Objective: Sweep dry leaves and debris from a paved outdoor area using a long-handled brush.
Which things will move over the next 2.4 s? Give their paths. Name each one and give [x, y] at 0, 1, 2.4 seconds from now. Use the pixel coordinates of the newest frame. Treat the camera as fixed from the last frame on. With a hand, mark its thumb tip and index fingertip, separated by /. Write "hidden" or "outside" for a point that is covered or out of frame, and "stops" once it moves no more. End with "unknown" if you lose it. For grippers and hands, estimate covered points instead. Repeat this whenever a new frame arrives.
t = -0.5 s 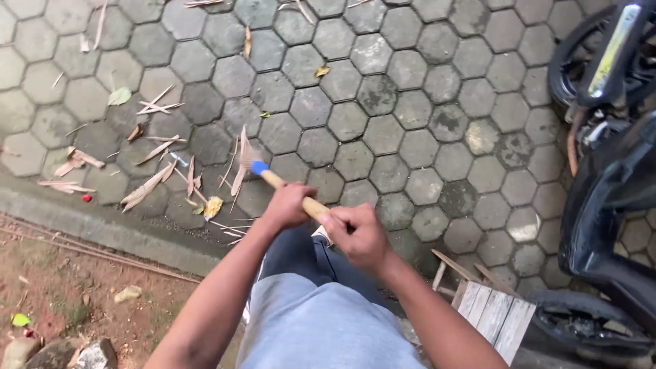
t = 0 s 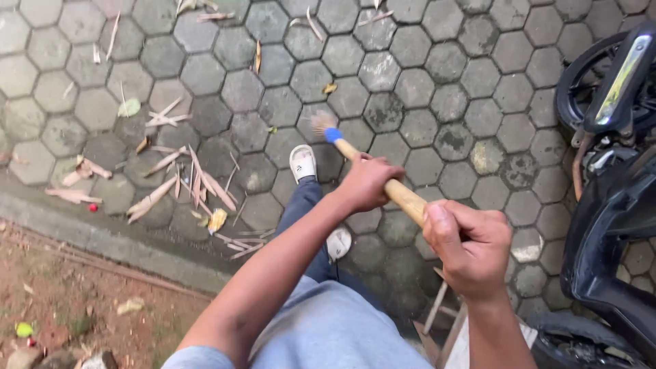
long-handled wooden brush with blue collar: [384, 181] outside outside
left hand: [392, 197]/[394, 183] outside outside
right hand: [434, 208]/[424, 229] outside outside

